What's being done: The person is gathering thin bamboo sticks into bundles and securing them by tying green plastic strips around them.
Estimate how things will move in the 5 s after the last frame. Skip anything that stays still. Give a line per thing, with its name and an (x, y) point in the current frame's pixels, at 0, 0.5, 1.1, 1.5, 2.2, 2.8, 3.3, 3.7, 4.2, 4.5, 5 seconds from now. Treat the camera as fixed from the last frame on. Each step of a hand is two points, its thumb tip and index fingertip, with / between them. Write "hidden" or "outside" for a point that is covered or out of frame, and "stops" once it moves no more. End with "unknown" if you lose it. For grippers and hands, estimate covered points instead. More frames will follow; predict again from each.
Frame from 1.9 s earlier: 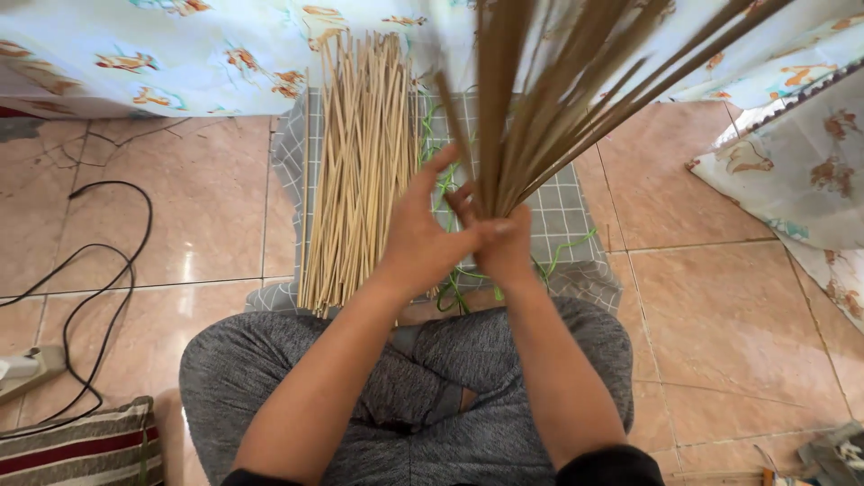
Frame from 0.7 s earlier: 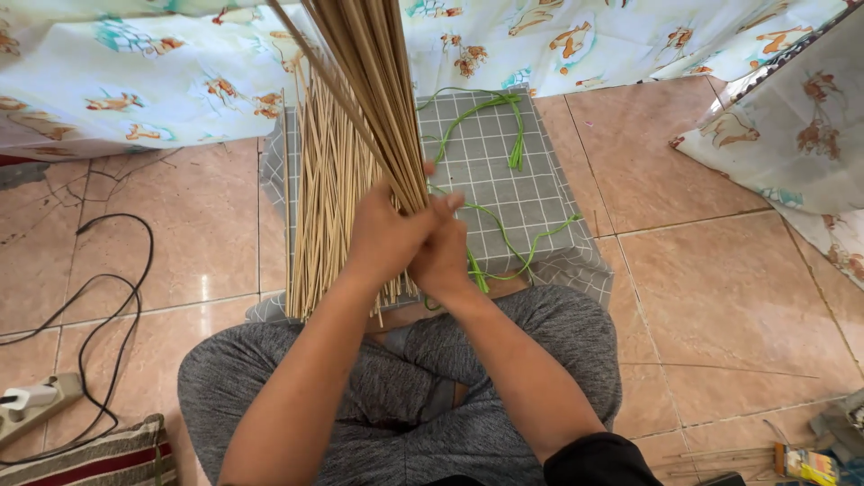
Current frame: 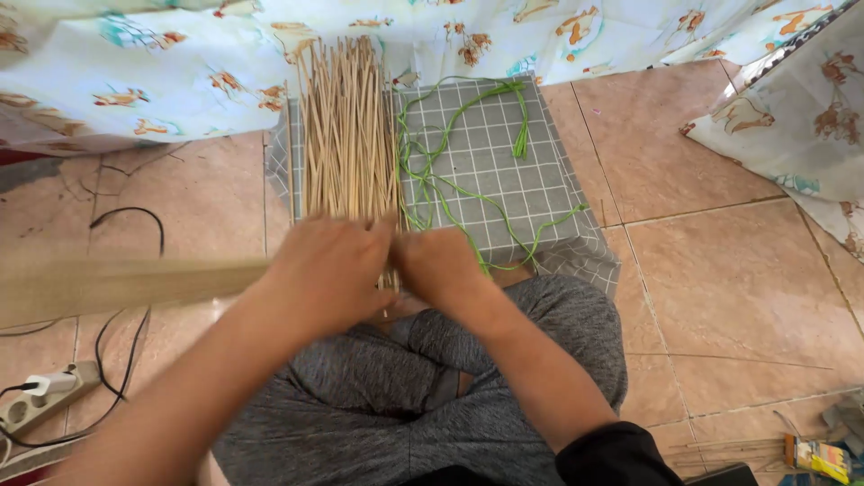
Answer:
bundle of bamboo sticks: (142, 283) (138, 319) (143, 313) (131, 316) (121, 321) (116, 312) (116, 308) (116, 314) (125, 306) (125, 308) (136, 295)
green plastic strip: (506, 223) (506, 223) (513, 240) (521, 245) (456, 159) (421, 191) (405, 193) (401, 199) (409, 208) (433, 200) (457, 187)
left hand: (391, 300)/(374, 234) (358, 258)/(358, 230) (378, 251)/(370, 246) (406, 241)/(383, 250) (395, 238)/(377, 236) (380, 233)/(377, 238) (375, 240)/(373, 241) (382, 256)/(372, 241) (376, 249)/(368, 237) (380, 249)/(368, 237) (390, 247)/(382, 240)
right hand: (405, 255)/(407, 255) (440, 254)/(448, 209) (564, 220)/(569, 204) (566, 214)/(576, 185) (433, 220)/(426, 217) (415, 221)/(410, 221) (403, 223)/(405, 223) (404, 226)/(408, 228) (416, 242)/(422, 241) (435, 229)/(441, 228) (483, 172)/(442, 161)

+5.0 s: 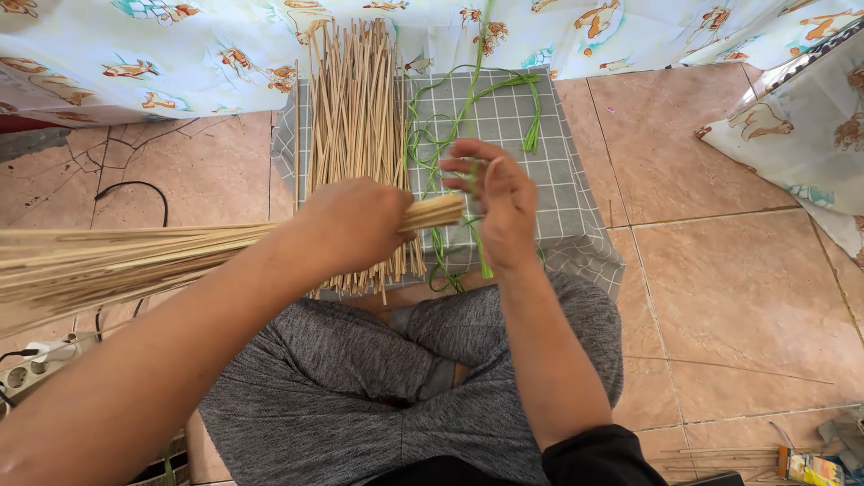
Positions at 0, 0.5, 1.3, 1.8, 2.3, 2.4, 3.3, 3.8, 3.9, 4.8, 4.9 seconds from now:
bundle of bamboo sticks: (142, 262) (133, 258) (387, 132) (152, 263) (434, 202) (433, 203) (137, 258) (107, 264) (110, 262) (77, 354) (99, 360)
green plastic strip: (473, 169) (429, 186) (424, 199) (438, 142) (409, 170) (404, 181) (421, 272) (386, 253) (402, 268) (411, 273) (400, 249)
left hand: (400, 229)/(392, 222) (426, 252)/(402, 228) (403, 155)/(403, 161) (428, 210)/(416, 161) (418, 240)/(415, 189) (422, 237)/(425, 182) (383, 268)/(379, 271) (340, 213)/(336, 216) (360, 237)/(353, 239) (370, 283)/(356, 287) (358, 266)/(350, 269)
right hand: (501, 155)/(458, 142) (451, 159)/(407, 149) (451, 185)/(443, 135) (453, 169)/(448, 138) (426, 201)/(433, 167) (422, 204)/(440, 150) (414, 218)/(413, 221) (416, 289)/(426, 300) (432, 223)/(426, 216) (439, 277)/(435, 284) (425, 318)/(411, 304)

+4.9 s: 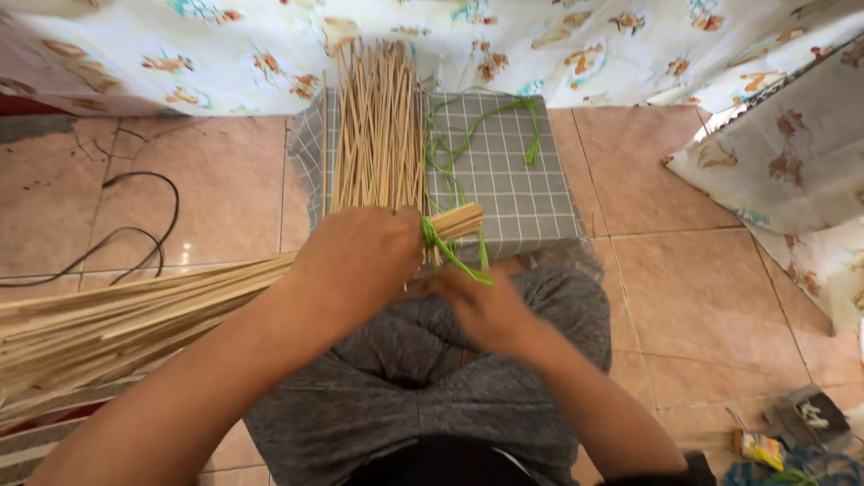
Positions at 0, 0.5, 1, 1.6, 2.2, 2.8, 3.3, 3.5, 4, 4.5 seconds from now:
bundle of bamboo sticks: (169, 311) (177, 295) (187, 309) (171, 303) (178, 282) (160, 332) (349, 399) (381, 372) (384, 310) (384, 300)
green plastic strip: (432, 235) (452, 263) (466, 286) (434, 228) (453, 312) (428, 286) (443, 251) (451, 232) (435, 202) (425, 196)
left hand: (399, 246)/(391, 248) (413, 263)/(406, 260) (425, 279)/(425, 286) (391, 259)/(391, 236) (411, 305)/(405, 305) (386, 284)/(384, 280) (440, 254)/(452, 236) (450, 243)/(459, 220) (426, 190)/(426, 180) (413, 184)/(418, 181)
right hand: (447, 297)/(435, 286) (452, 276)/(436, 276) (449, 270)/(435, 265) (451, 344)/(446, 331) (497, 305)/(494, 298) (473, 321)/(455, 313) (465, 273)/(454, 283) (458, 253)/(463, 268) (441, 192)/(450, 218) (441, 190)/(445, 180)

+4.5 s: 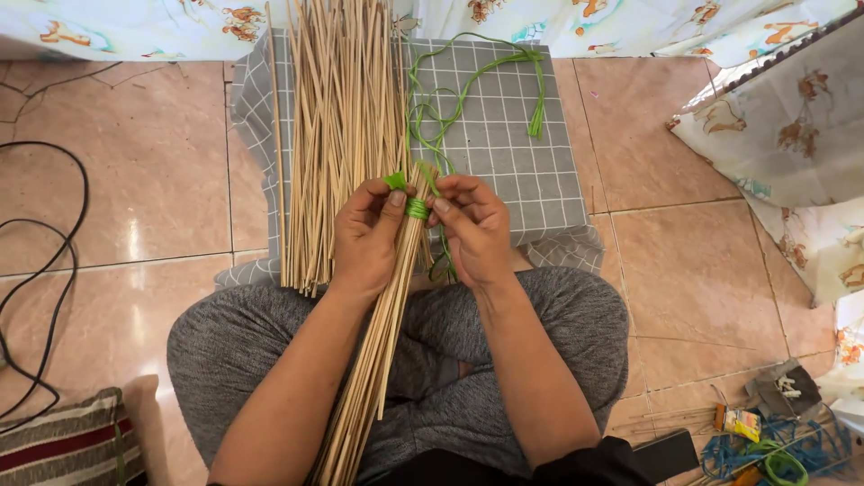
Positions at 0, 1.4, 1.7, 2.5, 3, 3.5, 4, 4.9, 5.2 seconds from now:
bundle of bamboo sticks: (375, 344) (384, 355) (395, 357) (412, 370) (406, 370) (405, 382) (408, 386) (395, 388) (381, 384)
green plastic strip: (417, 208) (439, 205) (433, 217) (452, 228) (442, 230) (437, 238) (441, 241) (440, 249) (421, 234)
left hand: (402, 194)/(408, 190) (437, 205)/(439, 187) (425, 209)/(436, 199) (454, 208)/(444, 212) (439, 210)/(419, 224) (428, 217)/(410, 228) (423, 199)/(432, 231) (421, 196)/(408, 211) (380, 193)/(386, 207)
right hand: (438, 200)/(441, 185) (435, 204)/(435, 190) (444, 185)/(434, 195) (455, 218)/(477, 168) (439, 234)/(457, 218) (442, 222)/(437, 226) (424, 239)/(442, 226) (456, 253)/(449, 264) (464, 248)/(439, 231)

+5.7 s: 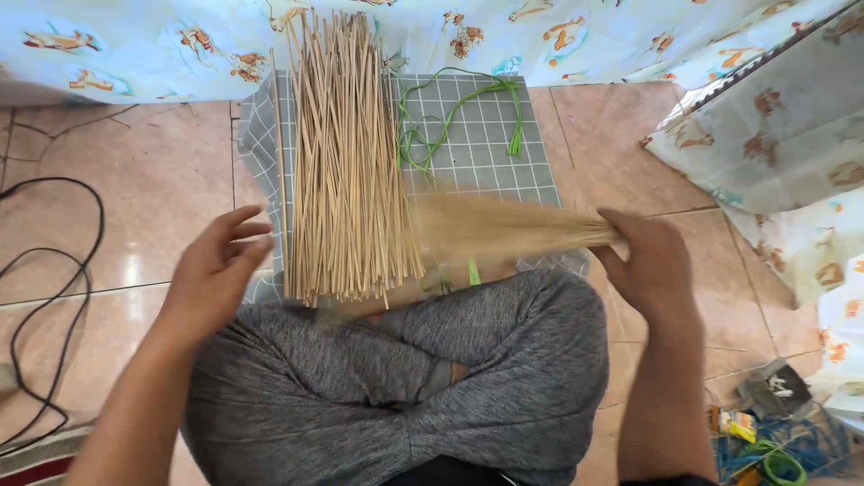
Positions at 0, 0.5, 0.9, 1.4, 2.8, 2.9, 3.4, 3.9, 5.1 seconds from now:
bundle of bamboo sticks: (506, 227) (552, 114) (524, 110) (521, 120) (571, 68) stops
green plastic strip: (524, 238) (567, 251) (532, 232) (527, 237) (561, 220) stops
left hand: (267, 245)/(257, 209) (231, 235)/(218, 212) (230, 228)/(219, 210) (244, 231)/(239, 218) (311, 177)/(284, 177) (317, 175)/(284, 175) (326, 166)/(292, 173) (322, 166)/(284, 156) (339, 172)/(339, 163)
right hand: (593, 248)/(603, 211) (558, 193)/(571, 207) (531, 177)/(546, 163) (523, 183)/(535, 163) (469, 182)/(476, 162) (468, 183)/(477, 163) (473, 179)/(475, 161) (465, 184)/(470, 162) (460, 194)/(466, 171)

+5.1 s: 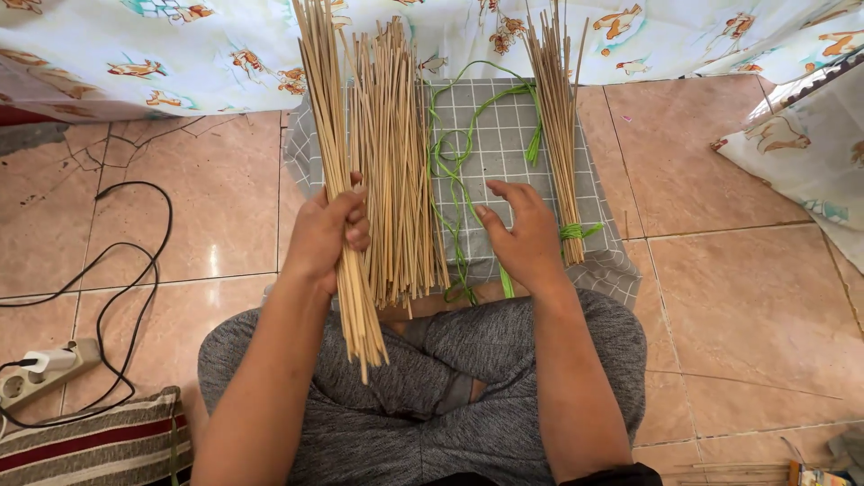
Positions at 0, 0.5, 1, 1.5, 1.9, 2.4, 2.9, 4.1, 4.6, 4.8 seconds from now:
bundle of bamboo sticks: (336, 169) (632, 125) (667, 92) (623, 81) (619, 84) (649, 77) (647, 74) (675, 103) (641, 89) (630, 94)
left hand: (358, 190)/(361, 181) (529, 229)/(508, 233) (544, 206)/(532, 202) (537, 196)/(527, 198) (532, 203)/(518, 211) (532, 205)/(525, 200) (543, 201)/(532, 205) (547, 219)/(541, 206) (506, 269)/(491, 212) (384, 172)/(370, 164)
right hand: (479, 210)/(487, 186) (491, 219)/(578, 35) (521, 164)/(577, 104) (516, 159)/(519, 134) (516, 152)/(530, 127) (535, 145)/(533, 121) (519, 145)/(532, 121) (580, 131)/(585, 92) (534, 155)/(538, 133) (535, 155)/(534, 138)

